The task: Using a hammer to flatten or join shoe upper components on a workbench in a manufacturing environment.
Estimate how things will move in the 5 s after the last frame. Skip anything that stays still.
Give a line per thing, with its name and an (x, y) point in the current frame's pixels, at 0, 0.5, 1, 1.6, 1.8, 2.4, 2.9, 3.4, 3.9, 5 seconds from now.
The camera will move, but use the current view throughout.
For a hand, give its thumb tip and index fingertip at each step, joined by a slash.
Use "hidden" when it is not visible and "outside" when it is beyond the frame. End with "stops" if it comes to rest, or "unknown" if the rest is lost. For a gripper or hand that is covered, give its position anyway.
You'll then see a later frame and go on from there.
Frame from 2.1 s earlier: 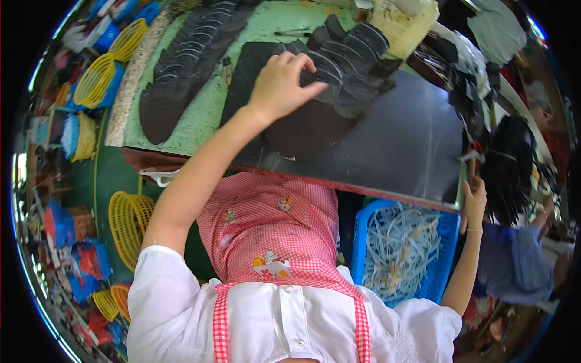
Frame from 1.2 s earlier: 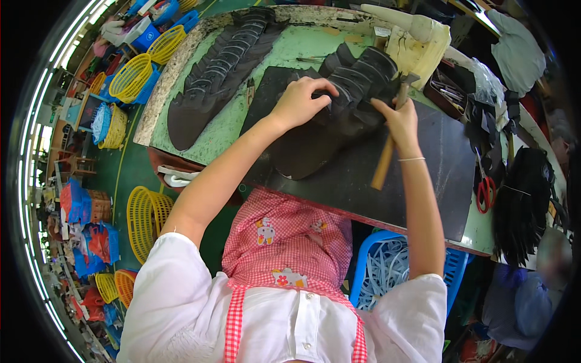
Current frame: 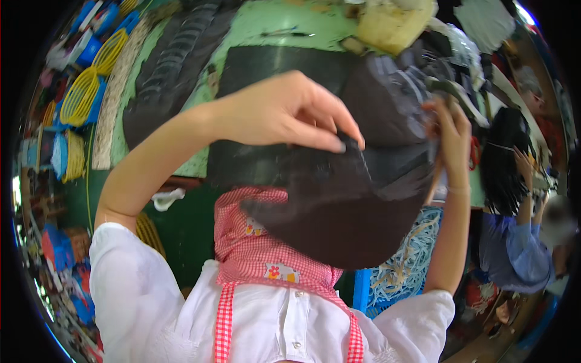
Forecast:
hammer with wooden handle: (445, 113) (355, 186) (364, 176) (356, 161) (346, 172) (344, 168) (343, 158) (338, 164) (368, 166) (353, 158)
dark leather shoe upper: (340, 204) (306, 192) (303, 178) (300, 180) (298, 181) (295, 180) (297, 184) (292, 183) (293, 186) (296, 180)
left hand: (336, 147)/(348, 146) (314, 156)/(322, 149) (308, 157)/(312, 151) (297, 163)/(302, 157) (302, 159)/(307, 149) (292, 167)/(292, 158) (288, 178)/(290, 171) (285, 175)/(283, 168) (319, 152)/(319, 147) (300, 158)/(305, 151)
right hand: (437, 100)/(427, 108) (338, 201)/(346, 192) (347, 183)/(351, 180) (340, 174)/(346, 167) (335, 180)/(340, 176) (331, 177)/(337, 173) (329, 173)/(336, 166) (326, 176)/(332, 167) (354, 174)/(361, 172) (335, 170)/(343, 163)

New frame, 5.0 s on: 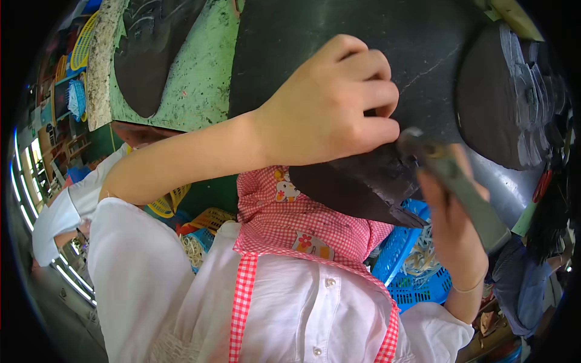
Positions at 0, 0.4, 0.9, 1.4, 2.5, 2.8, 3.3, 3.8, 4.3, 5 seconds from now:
hammer with wooden handle: (447, 170) (442, 154) (437, 164) (502, 145) (544, 134) (528, 164) (457, 204) (473, 180) (471, 163) (423, 176)
dark leather shoe upper: (361, 177) (359, 177) (361, 185) (366, 200) outside stops
dark leather shoe upper: hidden hidden hidden hidden hidden (488, 117) (370, 173) (366, 179) (363, 180) (353, 178)
left hand: (371, 132)/(381, 128) (365, 137)/(374, 132) (366, 150)/(371, 139) (359, 170)/(385, 146) (523, 110)/(525, 98) (539, 121)/(544, 120) (390, 131)/(403, 124) (388, 131)/(388, 124) (379, 132)/(376, 123) (359, 140)/(368, 134)
right hand: (418, 175)/(431, 169) (425, 162)/(431, 160) (422, 166)/(429, 160) (477, 148)/(474, 133) (540, 111)/(536, 98) (539, 113)/(536, 103) (444, 205)/(457, 195) (439, 184)/(445, 179) (432, 168)/(436, 163) (409, 180)/(418, 156)

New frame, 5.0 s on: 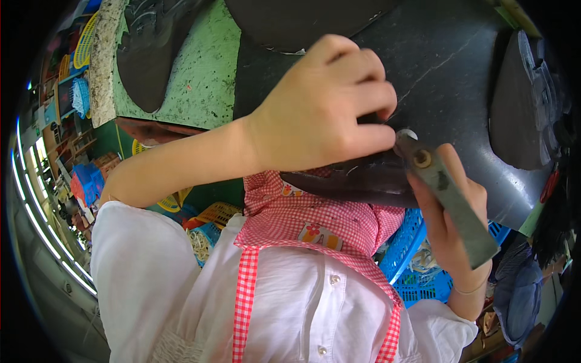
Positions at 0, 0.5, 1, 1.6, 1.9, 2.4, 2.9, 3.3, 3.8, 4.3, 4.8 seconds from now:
hammer with wooden handle: (434, 174) (479, 169) (432, 173) (459, 171) (456, 152) (440, 164) (482, 189) (450, 176) (441, 166) (471, 149) (447, 141)
left hand: (369, 135)/(378, 129) (368, 131)/(373, 121) (360, 139)/(366, 126) (348, 146)/(362, 141) (353, 150)/(367, 146) (351, 145)/(360, 135) (395, 138)/(399, 130) (393, 133)/(390, 125) (375, 125)/(387, 117) (367, 134)/(376, 123) (367, 156)/(379, 132)
right hand: (420, 177)/(429, 154) (441, 182)/(456, 136) (420, 178)/(424, 164) (433, 172)/(439, 169) (418, 165)/(431, 159) (424, 179)/(428, 148) (450, 190)/(458, 187) (434, 182)/(441, 172) (429, 166)/(433, 160) (435, 153)/(443, 146) (431, 153)/(438, 147)

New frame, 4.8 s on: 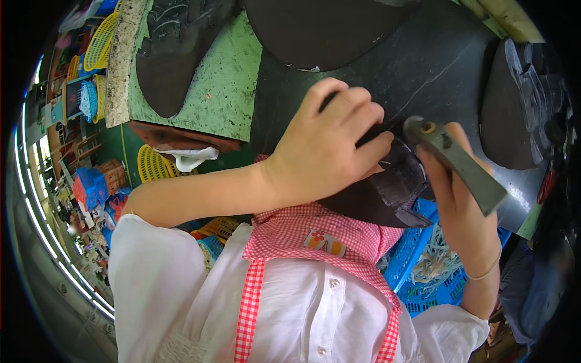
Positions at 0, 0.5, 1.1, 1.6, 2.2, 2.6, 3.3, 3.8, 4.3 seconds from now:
hammer with wooden handle: (443, 147) (551, 147) (540, 143) (535, 140) (530, 137) (473, 220) (466, 202) (451, 198) (471, 186)
stack of dark shoe uppers: (519, 103) (519, 103) (509, 107) (514, 116) (495, 115) (502, 119) stops
dark leather shoe upper: (370, 186) (362, 144) (307, 59) stops
dark leather shoe upper: hidden hidden (473, 111) (480, 99) (430, 111) (403, 184) (397, 188) (392, 191) (390, 188)
left hand: (371, 165)/(382, 143) (327, 98)/(337, 66) (506, 118)/(517, 85) (520, 78)/(527, 88) (501, 146)/(527, 167) (422, 172)/(430, 161) (410, 156)/(409, 147) (399, 156)/(402, 152) (385, 165)/(396, 159)
right hand: (429, 158)/(435, 153) (539, 123)/(540, 120) (532, 128)/(528, 112) (528, 123)/(524, 111) (525, 121)/(521, 114) (457, 225)/(466, 216) (448, 205)/(458, 201) (438, 197)/(448, 191) (440, 187)/(448, 180)

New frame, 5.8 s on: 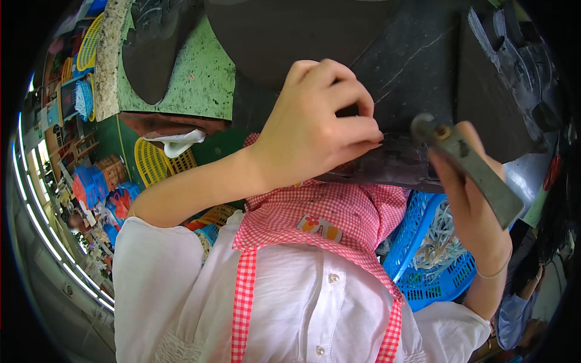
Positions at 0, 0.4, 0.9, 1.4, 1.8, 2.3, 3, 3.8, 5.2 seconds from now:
hammer with wooden handle: (457, 151) (499, 166) (477, 167) (464, 159) (471, 141) (480, 138) (498, 136) (535, 151) (563, 156)
stack of dark shoe uppers: (507, 83) (507, 83) (507, 83) (507, 83) (507, 83) (507, 83) (507, 83) (469, 121) (521, 92)
dark leather shoe upper: (383, 163) (383, 159) (385, 163) (383, 164) (382, 165) (388, 164) (403, 168) (287, 28) (287, 28)
left hand: (364, 139)/(373, 133) (398, 121)/(401, 112) (414, 125)/(414, 120) (402, 113)/(403, 110) (383, 116)/(398, 110) (387, 122)/(392, 116) (388, 152)/(415, 126) (486, 127)/(500, 87) (482, 204)/(486, 201)
right hand: (433, 162)/(440, 154) (465, 176)/(472, 157) (473, 169)/(479, 160) (445, 167)/(453, 134) (448, 148)/(457, 147) (449, 141)/(457, 137) (471, 138)/(474, 123) (519, 120)/(523, 107) unknown

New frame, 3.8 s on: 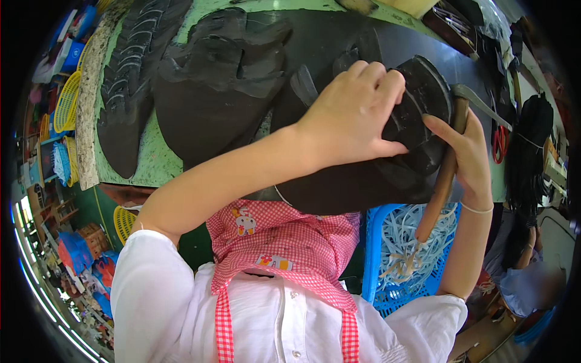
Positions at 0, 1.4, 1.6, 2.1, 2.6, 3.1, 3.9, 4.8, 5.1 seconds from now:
hammer with wooden handle: (456, 136) (502, 121) (500, 123) (398, 200) (403, 185) (386, 182) (369, 188) (420, 175) (397, 192)
stack of dark shoe uppers: (377, 141) (423, 91) stops
dark leather shoe upper: hidden (347, 240) (320, 224) (323, 201) (323, 202) (323, 201) (315, 203) (320, 199) (306, 201)
left hand: (396, 139)/(394, 98) (385, 208)/(389, 204) (343, 177)/(344, 173) (332, 171)/(332, 165) (331, 175)/(329, 170) (316, 177)/(319, 169) (307, 179)/(314, 170) (318, 164)/(319, 157) (345, 147)/(349, 134)
right hand: (427, 117)/(432, 102) (498, 89)/(493, 94) (496, 112)/(488, 110) (373, 215)/(377, 206) (379, 191)/(390, 184) (367, 193)/(371, 177) (362, 201)/(358, 173) (398, 199)/(401, 169) (379, 202)/(380, 199)

